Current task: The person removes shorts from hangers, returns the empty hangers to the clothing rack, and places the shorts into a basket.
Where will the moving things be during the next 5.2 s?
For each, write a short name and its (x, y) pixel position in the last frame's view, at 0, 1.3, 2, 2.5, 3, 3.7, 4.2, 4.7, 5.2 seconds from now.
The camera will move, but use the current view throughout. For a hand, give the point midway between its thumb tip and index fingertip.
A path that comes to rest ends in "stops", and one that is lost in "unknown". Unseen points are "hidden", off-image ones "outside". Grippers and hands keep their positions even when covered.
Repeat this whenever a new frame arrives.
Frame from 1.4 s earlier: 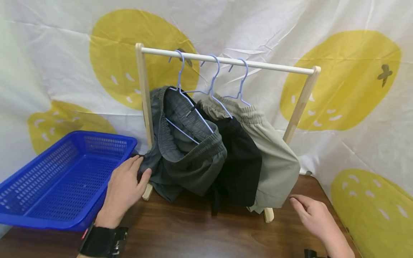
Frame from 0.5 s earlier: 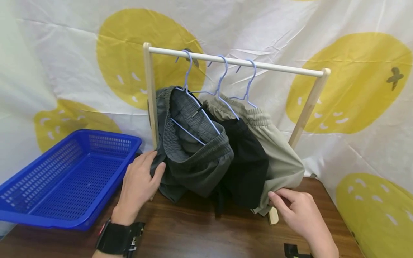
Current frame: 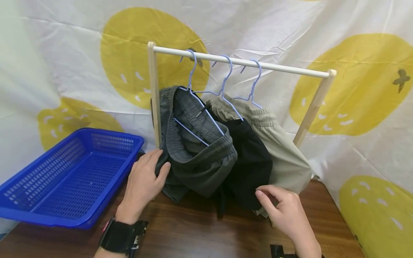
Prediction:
dark gray shorts: (194, 149) (194, 149) (194, 148) (193, 148) (192, 147) (192, 147) (196, 146) (203, 143) (207, 147)
light blue wire hanger: (196, 113) (196, 113) (196, 113) (196, 113) (195, 113) (195, 113) (202, 112) (209, 107) (213, 114)
left hand: (165, 154) (181, 158) (184, 159) (182, 158) stops
right hand: (250, 187) (233, 166) (225, 142) (220, 141) (218, 139) (218, 128) (226, 126) (236, 124) (242, 132)

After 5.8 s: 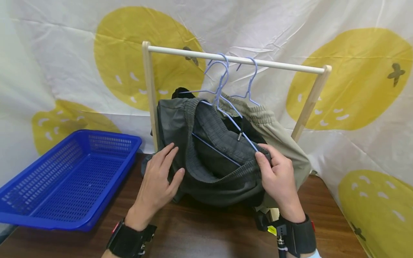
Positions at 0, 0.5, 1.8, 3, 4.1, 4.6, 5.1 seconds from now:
dark gray shorts: (212, 157) (215, 166) (219, 187) (216, 189) (216, 190) stops
light blue wire hanger: (219, 130) (225, 145) (217, 171) (213, 170) (211, 173) (211, 172) (213, 178)
left hand: (179, 156) (179, 156) (182, 156) (171, 156) (165, 161) (158, 160) (154, 157)
right hand: (250, 147) (254, 162) (255, 180) (255, 181) (256, 182) (253, 182) (244, 182)

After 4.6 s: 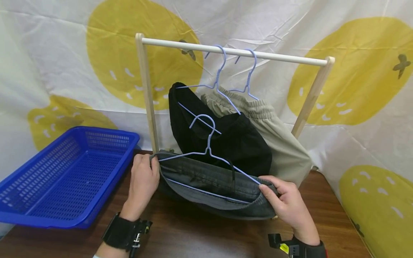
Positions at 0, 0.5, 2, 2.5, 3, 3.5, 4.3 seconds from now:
dark gray shorts: (213, 188) (210, 189) (208, 195) (208, 196) (207, 199) (204, 203) (207, 210)
light blue wire hanger: (208, 170) (210, 176) (219, 174) (223, 172) (226, 168) (232, 160) (228, 162)
left hand: (155, 158) (150, 154) (151, 149) (154, 155) (160, 157) (168, 160) (164, 153)
right hand: (251, 180) (242, 180) (240, 181) (243, 179) (241, 176) (242, 173) (243, 173)

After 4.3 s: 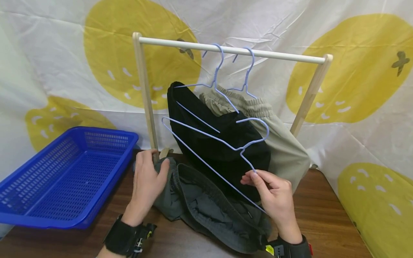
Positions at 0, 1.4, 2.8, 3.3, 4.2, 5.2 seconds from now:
light blue wire hanger: (227, 161) (212, 179) (199, 167) (199, 166) (206, 156) (211, 144)
left hand: (163, 152) (180, 158) (167, 151) (166, 150) stops
right hand: (242, 172) (230, 184) (251, 185) (257, 182) (261, 177) (263, 172)

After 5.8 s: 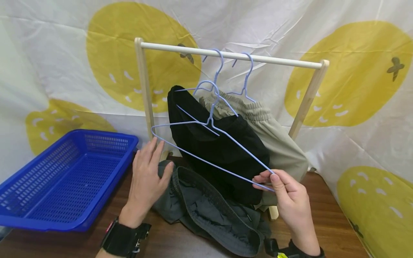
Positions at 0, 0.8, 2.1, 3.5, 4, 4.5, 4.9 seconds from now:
light blue wire hanger: (209, 141) (210, 133) (206, 120) (202, 99) (199, 107) (197, 111) (196, 115)
right hand: (258, 172) (253, 169) (248, 152) (240, 129) (234, 132) (231, 137) (225, 146)

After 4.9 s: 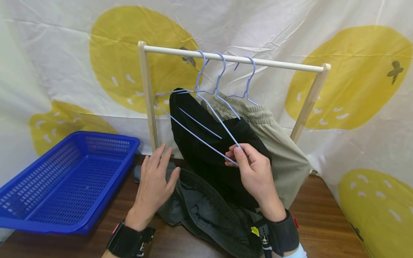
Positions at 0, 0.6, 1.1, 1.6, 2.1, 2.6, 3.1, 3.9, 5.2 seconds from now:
right hand: (227, 149) (227, 166) (231, 176) (232, 176) (230, 178) (224, 182) (221, 184) (220, 185) (211, 190)

